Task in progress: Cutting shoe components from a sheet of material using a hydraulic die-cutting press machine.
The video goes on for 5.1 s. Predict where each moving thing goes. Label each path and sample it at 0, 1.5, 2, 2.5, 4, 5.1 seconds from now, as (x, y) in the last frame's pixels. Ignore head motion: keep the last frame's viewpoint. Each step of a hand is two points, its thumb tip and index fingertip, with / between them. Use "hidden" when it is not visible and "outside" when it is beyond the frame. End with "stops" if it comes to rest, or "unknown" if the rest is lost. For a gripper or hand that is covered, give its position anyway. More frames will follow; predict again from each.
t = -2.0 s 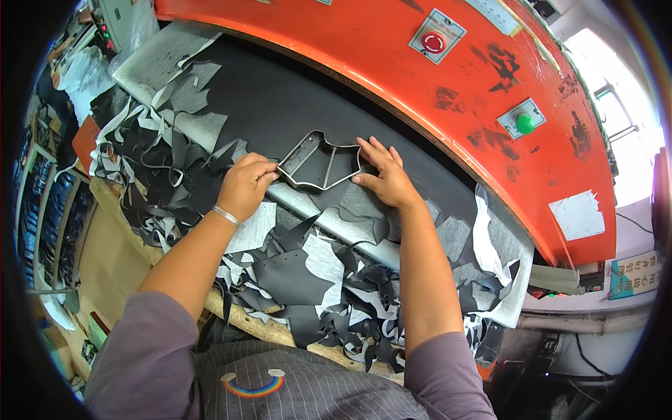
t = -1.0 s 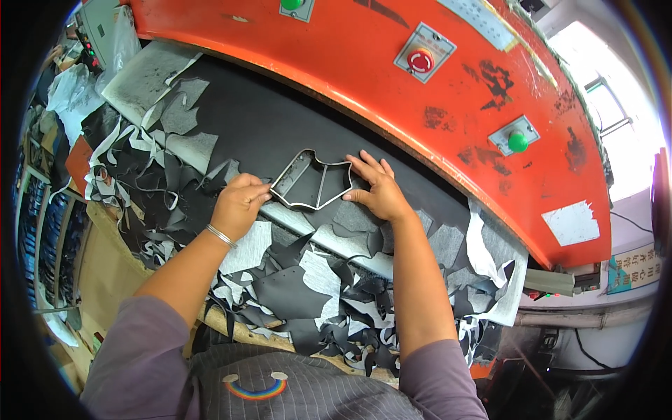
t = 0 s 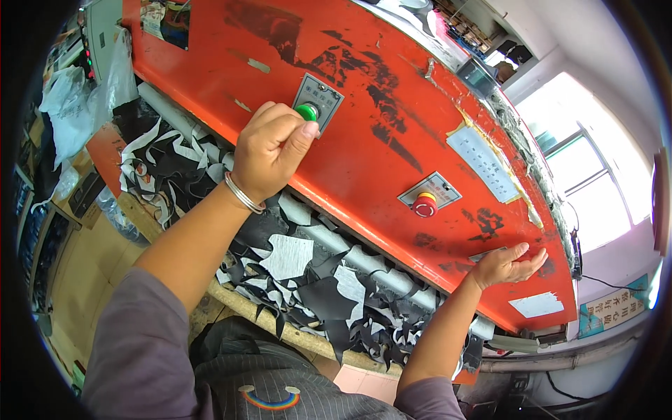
metal cutting die: hidden (346, 215) (347, 222) (382, 241) (308, 174) (304, 176)
left hand: (314, 123)/(305, 135) (294, 245)/(293, 227) (333, 232)/(324, 211) (335, 270)/(327, 267) (274, 180)/(280, 167) (271, 185)/(278, 155)
right hand: (526, 244)/(546, 250) (340, 219)/(363, 217) (352, 225)/(365, 222) (384, 232)/(383, 229) (303, 204)/(347, 169) (329, 189)/(334, 193)

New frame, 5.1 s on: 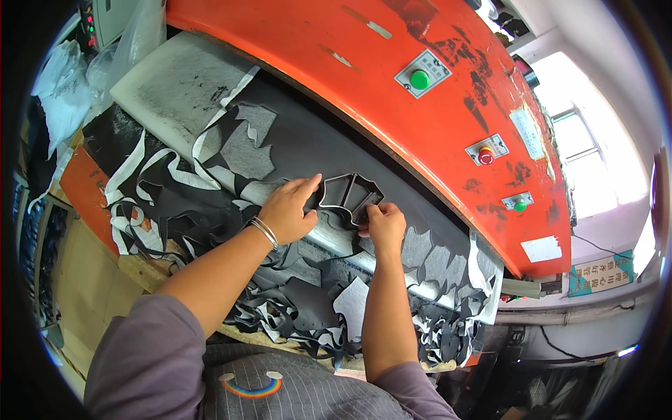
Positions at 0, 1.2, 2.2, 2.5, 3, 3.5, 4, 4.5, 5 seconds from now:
left hand: (311, 211)/(318, 174) (311, 206)/(318, 186) (311, 206)/(321, 188) (311, 213)/(320, 195) (312, 203)/(315, 180) (459, 168)/(439, 169) (265, 283)/(245, 278) (260, 293)/(248, 286) (305, 201)/(304, 202)
right hand: (373, 207)/(375, 209) (347, 232)/(396, 201) (353, 232)/(393, 200) (351, 238)/(391, 207) (354, 242)/(387, 221) (571, 262)/(577, 264) (333, 335)/(341, 314) (284, 334)/(311, 326) (329, 228)/(355, 210)

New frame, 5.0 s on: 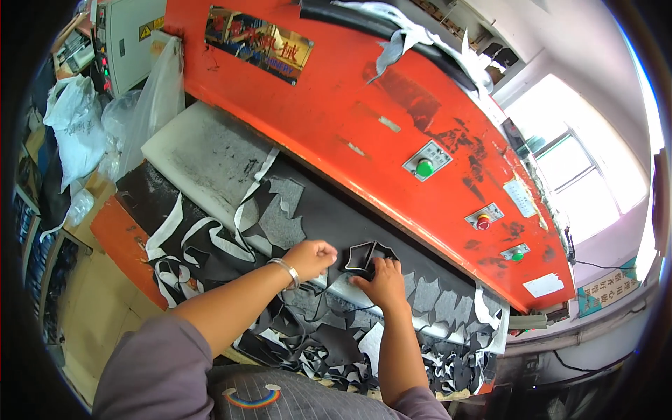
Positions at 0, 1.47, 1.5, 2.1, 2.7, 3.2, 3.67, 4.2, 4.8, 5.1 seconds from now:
metal cutting die: (368, 258) (336, 227) (335, 226) (338, 226) (339, 228) (338, 225) (337, 220) (338, 219) (334, 229) (338, 224)
left hand: (338, 263)/(336, 262) (310, 272)/(309, 255) (307, 265)/(307, 245) (301, 249)/(302, 213) (301, 255)/(305, 222) (298, 252)/(298, 216) (296, 245)/(300, 211) (296, 245)/(299, 213) (298, 253)/(295, 219) (284, 233)/(287, 209)
right hand: (356, 282)/(376, 266) (340, 254)/(355, 226) (344, 256)/(364, 219) (343, 261)/(366, 209) (345, 261)/(369, 211) (348, 260)/(377, 213) (344, 251)/(370, 210) (344, 252)/(369, 211) (344, 259)/(369, 218) (364, 259)/(391, 224)

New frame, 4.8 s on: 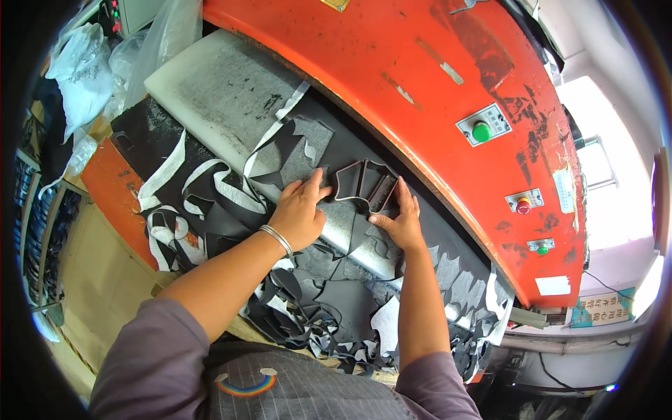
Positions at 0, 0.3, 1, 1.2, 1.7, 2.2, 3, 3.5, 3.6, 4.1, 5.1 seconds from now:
metal cutting die: (363, 186) (371, 181) (371, 181) (371, 181) (371, 181) (371, 181) (385, 258) (441, 341) stops
black cut shoe piece: hidden hidden hidden hidden hidden hidden (361, 270) (366, 341) (388, 355) (443, 378) (421, 376)
white-backed cut shoe pieces: (385, 323) (385, 323) (385, 323) (385, 323) (385, 323) (385, 323) (385, 323) (385, 323) (385, 323) (406, 328) (445, 335)
left hand: (318, 211)/(320, 169) (305, 186)/(311, 157) (495, 186)/(477, 190) (461, 216)/(437, 221) (308, 291)/(296, 290) (302, 318)/(281, 317) (346, 259)/(359, 222) (328, 297)/(325, 287) (342, 308)/(338, 292) (357, 306)/(360, 291) (358, 324)/(350, 312)
right hand: (368, 222)/(401, 179) (393, 226)/(427, 190) (569, 258)/(562, 266) (567, 266)/(560, 269) (408, 242)/(417, 221) (373, 206)/(397, 191) (379, 278)/(388, 249) (431, 349)/(444, 346) (429, 351)/(447, 346) (392, 335)/(422, 308) (438, 322)/(434, 315)

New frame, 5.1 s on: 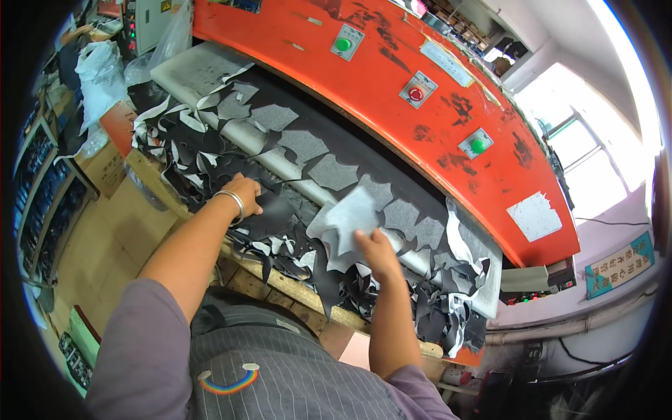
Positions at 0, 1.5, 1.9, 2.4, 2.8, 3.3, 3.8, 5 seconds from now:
metal cutting die: (394, 297) (394, 297) (394, 297) (394, 297) (394, 297) (394, 297) (394, 297) (435, 239)
large black material sheet: (346, 145) (346, 145) (346, 145) (346, 145) (358, 157) (347, 154) (343, 162) (352, 159)
left hand: (260, 215)/(253, 200) outside (96, 308)/(100, 307) (261, 129)/(262, 129) (318, 140)/(301, 131) (323, 156)/(314, 152) (318, 162)/(311, 162) (280, 108)/(278, 96)
right hand: (357, 233)/(357, 232) (174, 391)/(167, 369) (182, 365)/(177, 342) (424, 273)/(431, 265) (452, 241)/(464, 247) (455, 250)/(459, 260) (465, 284)/(471, 288) (446, 231)/(448, 241)

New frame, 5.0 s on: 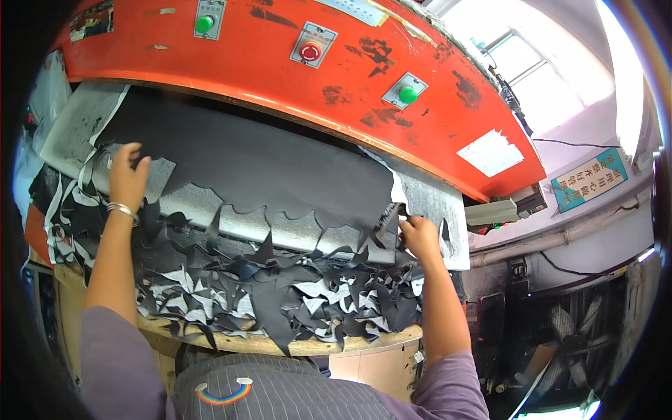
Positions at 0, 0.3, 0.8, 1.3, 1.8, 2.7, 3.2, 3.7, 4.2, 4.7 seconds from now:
metal cutting die: (390, 223) (373, 211) (376, 204) (380, 199) (378, 211) (377, 208) (376, 200) (379, 198) (376, 206) (372, 202)
left hand: (147, 161)/(140, 148) (305, 183)/(300, 175) (375, 234)/(365, 192) (371, 222)/(369, 188) (356, 219)/(363, 188) (376, 235)/(367, 201) (372, 229)/(368, 194) (375, 226)/(372, 191) (372, 229)/(367, 198) (360, 219)/(359, 192)
right hand: (399, 223)/(405, 231) (383, 206)/(389, 207) (392, 228)/(404, 202) (410, 205)/(414, 185) (391, 195)/(388, 194) (390, 231)/(406, 207) (393, 222)/(408, 201) (397, 223)/(409, 199) (402, 196)/(404, 176) (399, 205)/(398, 201)

